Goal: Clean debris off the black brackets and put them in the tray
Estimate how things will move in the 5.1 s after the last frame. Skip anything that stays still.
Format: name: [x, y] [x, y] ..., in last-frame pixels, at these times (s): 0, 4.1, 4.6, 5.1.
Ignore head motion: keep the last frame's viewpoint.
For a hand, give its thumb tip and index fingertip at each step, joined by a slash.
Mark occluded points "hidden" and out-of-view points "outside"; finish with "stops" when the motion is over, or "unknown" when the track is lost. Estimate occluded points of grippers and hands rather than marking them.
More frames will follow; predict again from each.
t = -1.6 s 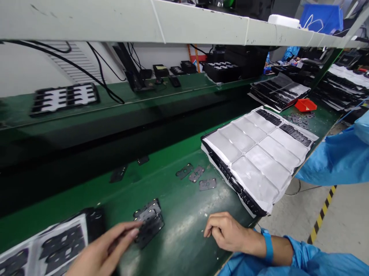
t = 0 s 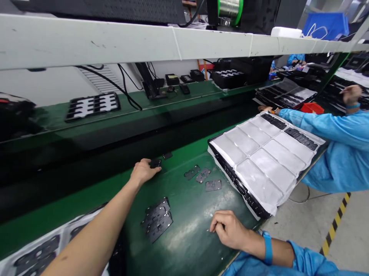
black bracket: [155, 163] [197, 150] stops
left hand: [160, 166]/[150, 161] [158, 181]/[155, 178] stops

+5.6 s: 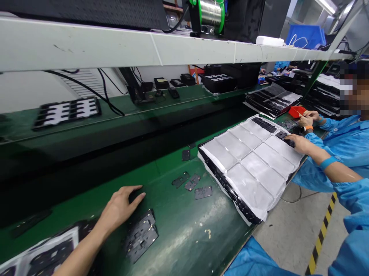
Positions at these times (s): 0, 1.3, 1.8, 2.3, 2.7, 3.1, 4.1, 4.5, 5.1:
black bracket: [180, 180] [180, 180] [180, 180] [180, 180] [183, 180] [181, 211] [184, 242] [184, 240] [180, 249]
left hand: [142, 192]/[141, 188] [142, 192]/[141, 188] [142, 191]/[142, 188] [165, 188]/[165, 184] [183, 185]/[182, 180] [180, 214]/[177, 222] [186, 250]/[185, 260] [185, 248]/[183, 258] [171, 251]/[177, 267]
right hand: [295, 147]/[283, 140] [291, 143]/[281, 137] [292, 141]/[283, 137] [261, 220]/[249, 216] [206, 261]/[189, 266] [195, 208]/[193, 193] [192, 228]/[181, 245] [197, 230]/[184, 237] [190, 240]/[180, 249]

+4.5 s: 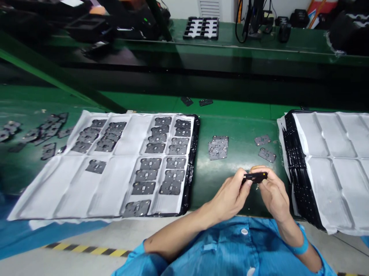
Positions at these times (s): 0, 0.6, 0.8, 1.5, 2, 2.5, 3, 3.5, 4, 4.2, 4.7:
black bracket: [255, 177] [252, 180] [253, 180] [256, 176] [254, 176] [252, 177] [251, 180] [253, 183] [250, 183] stops
left hand: [251, 182]/[247, 186] [242, 175]/[241, 186] [243, 176]/[243, 186] [248, 172]/[251, 176] [250, 172]/[254, 173] [249, 171]/[252, 174] [246, 173]/[246, 179] [247, 179]/[249, 183] [246, 176]/[247, 181] [246, 176]/[246, 182] [248, 183]/[252, 184]
right hand: [264, 179]/[253, 174] [257, 180]/[250, 180] [258, 180]/[250, 179] [263, 175]/[257, 175] [261, 175]/[255, 176] [258, 177]/[252, 179] [259, 179]/[252, 179] [262, 178]/[256, 185] [258, 180]/[250, 179] [259, 180]/[251, 180] [256, 185]/[251, 182]

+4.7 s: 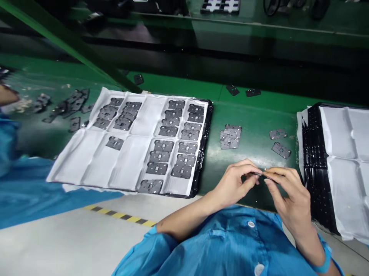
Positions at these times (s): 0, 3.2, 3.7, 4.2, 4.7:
black bracket: [253, 92] [253, 92] [253, 92] [278, 108] [279, 104]
left hand: [259, 177]/[263, 179] [255, 105]/[246, 101] [265, 96]/[253, 87] [287, 110]/[284, 99] [284, 104]/[282, 104]

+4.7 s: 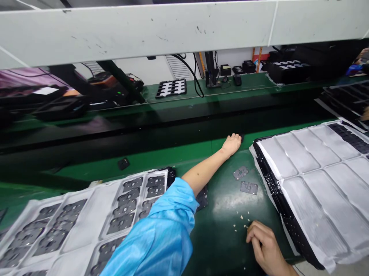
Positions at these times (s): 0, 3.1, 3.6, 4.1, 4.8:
black bracket: hidden [257, 219] [221, 236] [230, 226] [228, 230]
black bracket: [241, 138] [240, 172] stops
left hand: [239, 142]/[239, 141] [245, 234]/[246, 230] [217, 247]/[221, 244] [228, 233]/[228, 243] [226, 237]/[226, 246]
right hand: [254, 231]/[251, 246] [259, 218]/[256, 207] [234, 234]/[231, 220] [237, 217]/[234, 221] [235, 220]/[232, 226]

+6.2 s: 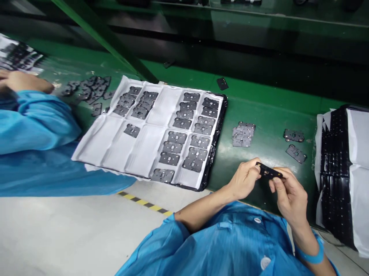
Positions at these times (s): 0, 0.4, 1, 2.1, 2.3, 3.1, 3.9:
left hand: [260, 166]/[256, 176] [263, 166]/[256, 176] [259, 163]/[256, 175] [265, 166]/[262, 174] [268, 170]/[266, 175] [264, 175]/[259, 184] [258, 175]/[255, 183]
right hand: [274, 178]/[268, 175] [276, 177]/[270, 175] [274, 178]/[267, 174] [287, 173]/[282, 167] [281, 172]/[278, 167] [281, 171]/[275, 170] [276, 172]/[274, 175]

